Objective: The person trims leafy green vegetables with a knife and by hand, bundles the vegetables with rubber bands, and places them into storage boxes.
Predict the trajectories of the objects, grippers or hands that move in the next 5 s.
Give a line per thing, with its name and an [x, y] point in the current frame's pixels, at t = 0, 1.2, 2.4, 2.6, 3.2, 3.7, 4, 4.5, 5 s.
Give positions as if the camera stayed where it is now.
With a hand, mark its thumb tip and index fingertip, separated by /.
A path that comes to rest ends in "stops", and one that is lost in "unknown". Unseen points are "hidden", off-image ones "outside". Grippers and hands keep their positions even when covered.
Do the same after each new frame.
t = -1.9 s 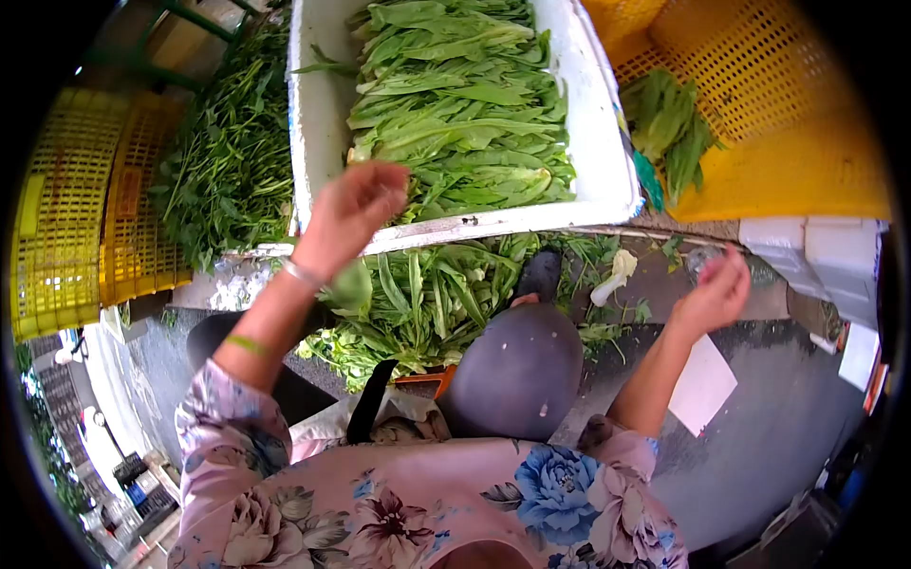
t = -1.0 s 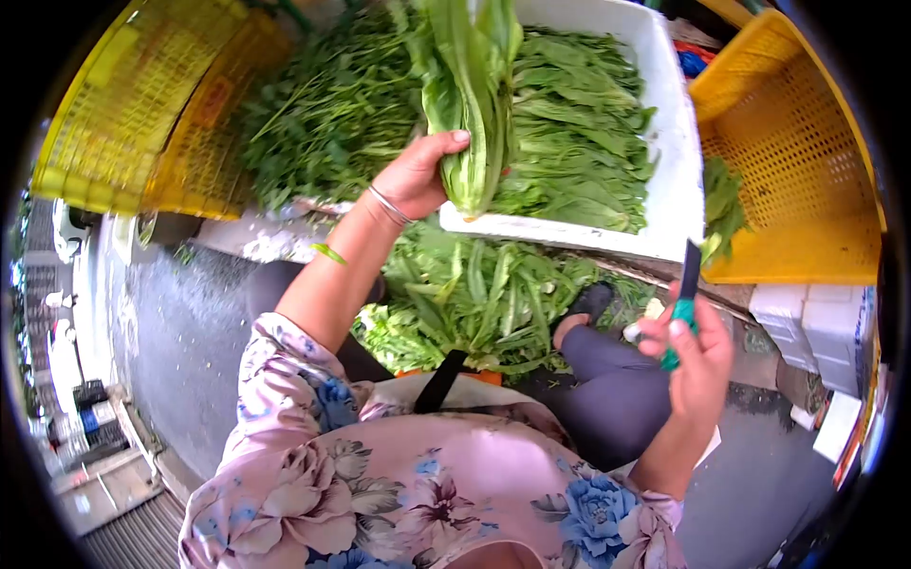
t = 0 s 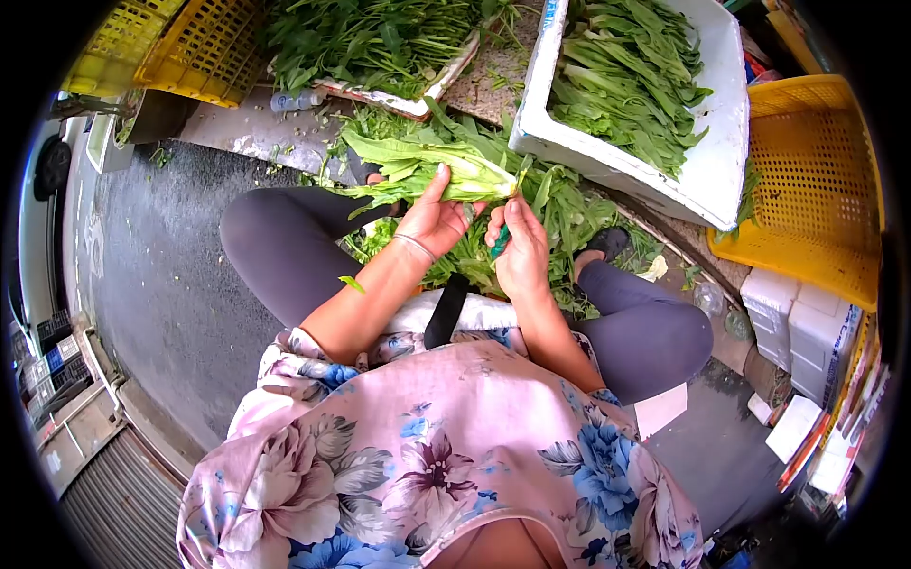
small knife with green handle: [505, 232] [511, 229] [508, 233] [511, 236] [526, 231] [522, 245] [516, 258] [571, 233] [622, 249]
long-leaf lettuce head: [434, 168] [420, 147] [433, 169] [436, 177] [422, 180] [435, 202] [442, 206] [453, 213] [377, 184]
left hand: [443, 165]/[465, 165] [470, 202]/[466, 188] [452, 222]/[461, 199] [454, 233]/[468, 200] [459, 224]/[464, 209] [425, 200]/[430, 181] [422, 199]/[428, 178] [430, 208]/[436, 188] [414, 194]/[432, 180]
right hand: [517, 203]/[502, 193] [485, 226]/[494, 217] [491, 223]/[489, 229] [498, 224]/[493, 231] [506, 220]/[507, 218] [504, 241]/[503, 238] [502, 237]/[500, 235] [554, 217]/[545, 201] [635, 229]/[623, 226]

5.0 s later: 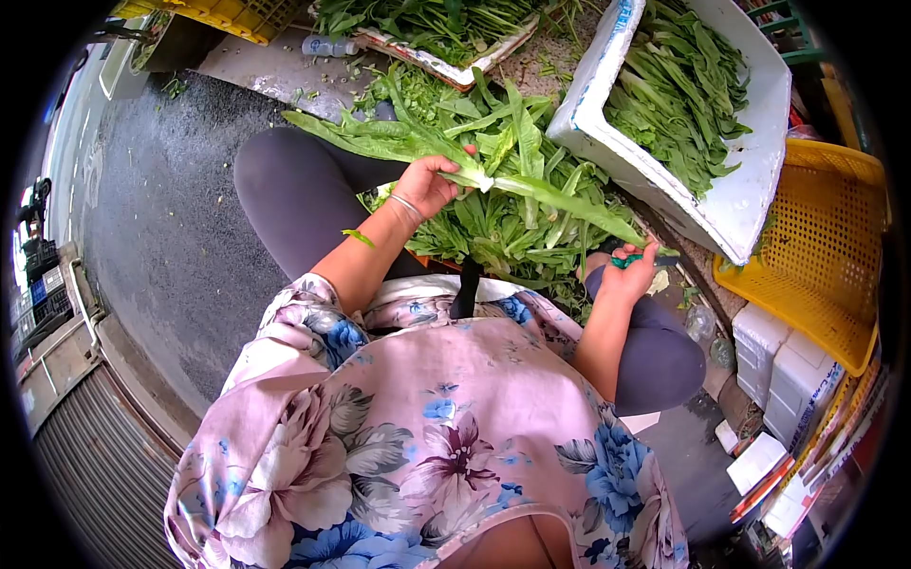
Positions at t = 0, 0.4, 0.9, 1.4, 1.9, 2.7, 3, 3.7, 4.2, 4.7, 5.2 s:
small knife with green handle: [639, 259] [597, 225] [590, 230] [566, 223] [630, 193] [714, 154] [735, 184] [773, 261] [620, 249] [574, 256] [566, 241]
long-leaf lettuce head: [420, 147] [420, 116] [509, 177] [510, 171] [474, 139] [436, 56] [433, 56] [446, 43] stops
long-leaf lettuce head: hidden hidden hidden hidden hidden [686, 101] [680, 109] [764, 150] [546, 155] [510, 152] [509, 137]
left hand: [452, 164]/[472, 153] [466, 169]/[461, 147] [446, 176]/[447, 137] [448, 182]/[447, 142] [442, 176]/[431, 144] [464, 66]/[467, 73] [465, 59]/[467, 69] [521, 105]/[516, 92] [564, 163]/[568, 166] [550, 177]/[548, 165] [522, 197]/[539, 168]
right hand: [658, 244]/[647, 238] [579, 215]/[581, 213] [570, 226]/[593, 224] [553, 225]/[568, 196] [571, 226]/[605, 214] [703, 136]/[697, 131] [628, 88]/[637, 78] [792, 256]/[788, 237] [629, 237]/[626, 214] [588, 227]/[586, 202] [562, 225]/[547, 223]

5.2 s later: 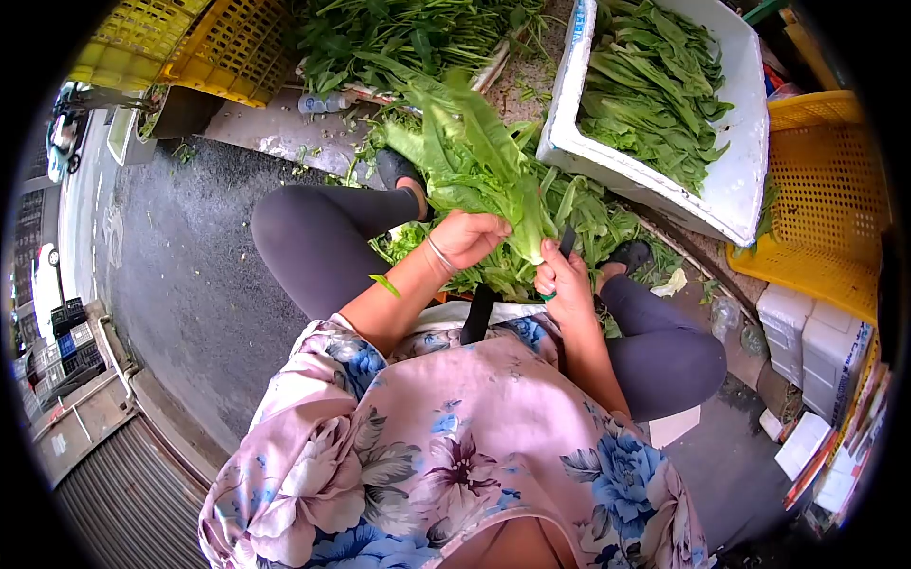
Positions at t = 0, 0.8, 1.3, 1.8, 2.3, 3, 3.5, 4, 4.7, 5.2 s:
small knife with green handle: [561, 257] [560, 277] [536, 253] [547, 254] [553, 262] hidden hidden [770, 175] [597, 255] [572, 224]
long-leaf lettuce head: [484, 171] [500, 187] [499, 189] [495, 190] [438, 153] [429, 75] stops
long-leaf lettuce head: hidden hidden hidden hidden hidden [638, 117] [652, 116] [746, 135] [540, 214] [533, 233]
left hand: [508, 223]/[521, 193] [512, 235]/[510, 220] [503, 212]/[487, 209] [506, 225]/[506, 217] [475, 173]/[475, 171] [458, 68]/[423, 95] [543, 124]/[541, 118] [536, 185]/[535, 178] [550, 226]/[556, 197] [538, 245]/[546, 221]
right hand: [555, 243]/[540, 243] [564, 240]/[558, 247] [509, 250]/[524, 231] [541, 234]/[533, 241] [545, 249]/[537, 257] [646, 116]/[639, 104] [650, 130]/[640, 104] [753, 150]/[760, 143] [603, 233]/[591, 208] [573, 233]/[572, 208]

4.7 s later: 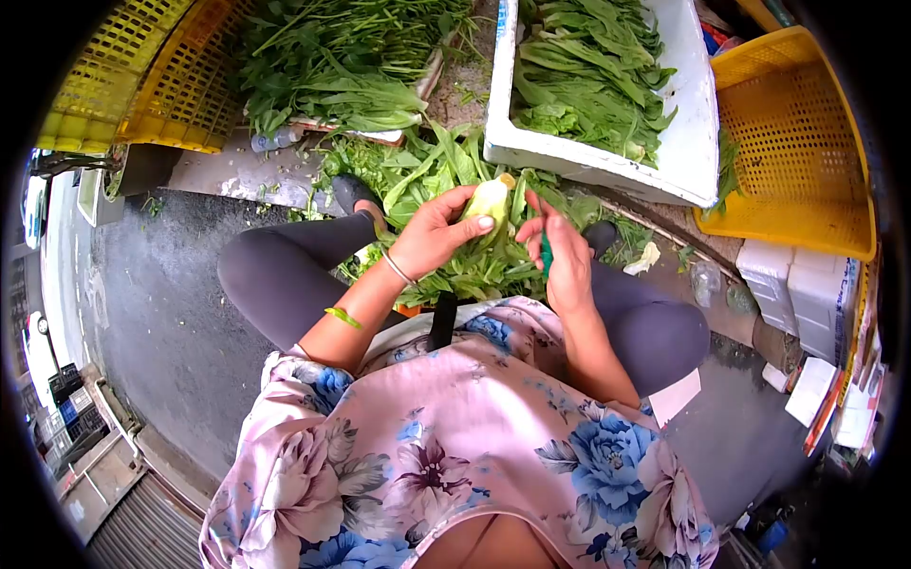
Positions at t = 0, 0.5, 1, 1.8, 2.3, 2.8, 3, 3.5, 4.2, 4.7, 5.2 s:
small knife with green handle: [545, 243] [518, 217] [546, 234] [519, 248] [534, 255] [558, 240] [662, 154] [609, 114] [717, 100] [578, 125] [482, 244]
long-leaf lettuce head: [481, 213] [481, 233] [442, 168] [440, 181] [407, 197] [356, 94] [373, 97] stops
large long-leaf lettuce head: hidden hidden hidden hidden hidden hidden [579, 94] [579, 97] [647, 65] [380, 151] [375, 189]
left hand: [492, 224]/[495, 194] [486, 244]/[492, 219] [508, 222]/[510, 199] [481, 235]/[480, 234] [465, 241]/[467, 242] [386, 96]/[393, 106] [370, 104]/[372, 106] [380, 114]/[380, 121] [472, 138]/[461, 113] [408, 170]/[420, 149] [401, 197]/[413, 183]
right hand: [546, 221]/[532, 198] [519, 226]/[516, 201] [536, 209]/[530, 211] [509, 223]/[506, 232] [541, 221]/[530, 231] [541, 224]/[542, 219] [634, 143]/[639, 136] [605, 138]/[607, 125] [689, 81]/[685, 84] [553, 125]/[541, 121] [474, 235]/[482, 198]

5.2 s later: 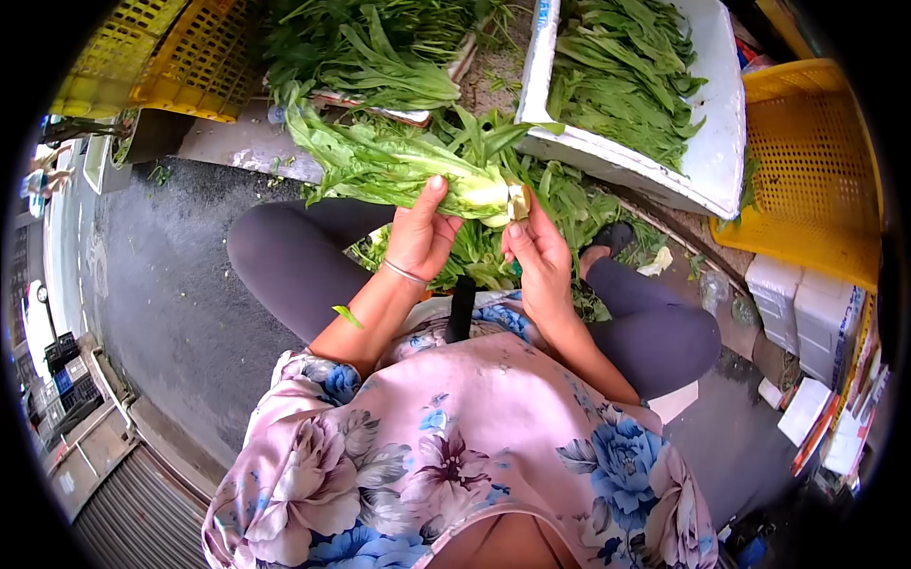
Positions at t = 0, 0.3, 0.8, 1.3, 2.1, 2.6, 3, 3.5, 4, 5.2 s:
small knife with green handle: [517, 235] [521, 236] [541, 268] [540, 270] [538, 237] [542, 242] [552, 243] [534, 246] [556, 246] [580, 255]
large long-leaf lettuce head: [406, 168] [413, 179] [430, 198] [427, 193] [435, 190] [450, 182] [451, 184] [448, 192] [494, 166] [541, 137]
left hand: [437, 178]/[447, 166] [450, 196]/[451, 182] [471, 236]/[485, 205] [443, 220]/[470, 192] [461, 215]/[473, 203] [481, 222]/[474, 203] [483, 229]/[474, 209] [485, 232]/[477, 211] [501, 231]/[492, 234] [527, 243]/[522, 213]
right hand: [511, 226]/[519, 188] [519, 231]/[521, 202] [545, 238]/[539, 242] [540, 240]/[535, 225] [535, 238]/[529, 222] [511, 243]/[522, 220] [526, 234]/[528, 225] [507, 251]/[518, 220] [548, 230]/[533, 223] [587, 225]/[565, 214]

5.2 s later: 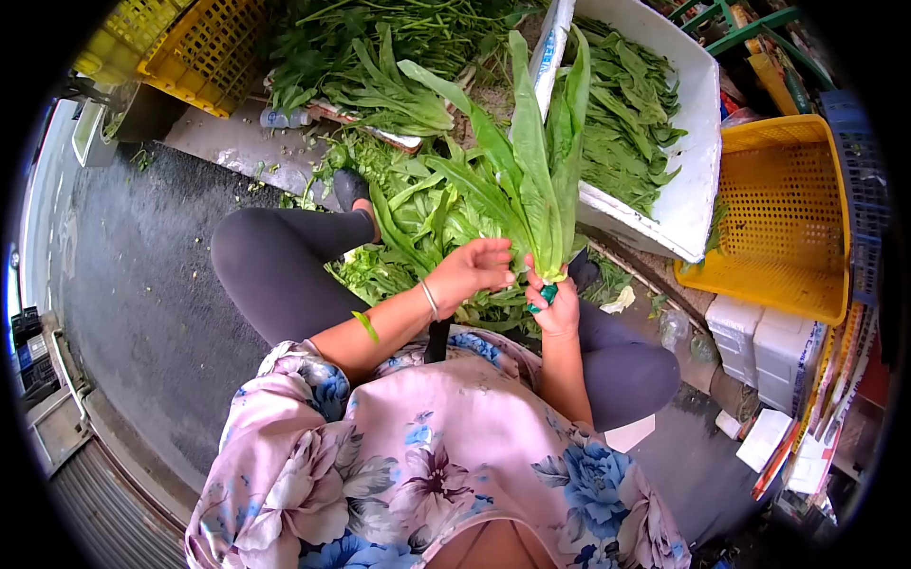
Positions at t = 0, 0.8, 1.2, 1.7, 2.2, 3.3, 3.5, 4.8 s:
small knife with green handle: [554, 290] [542, 257] [522, 253] [524, 262] [555, 265] [599, 281] [694, 326] [638, 149]
large long-leaf lettuce head: [530, 178] [485, 166] [542, 197] [532, 196] [506, 169] [557, 160] [686, 201] [731, 214]
left hand: [508, 276]/[503, 247] [507, 246]/[493, 218] [474, 248]/[469, 202] [495, 267]/[472, 212] [496, 237]/[478, 197] [572, 245]/[564, 189] [632, 292]/[619, 222] [529, 235]/[533, 227]
right hand: [563, 263]/[543, 251] [513, 241]/[524, 233] [501, 239]/[505, 232] [516, 239]/[518, 235] [549, 245]/[550, 244] [577, 282]/[567, 251] [689, 317]/[679, 285] [622, 153]/[625, 138]

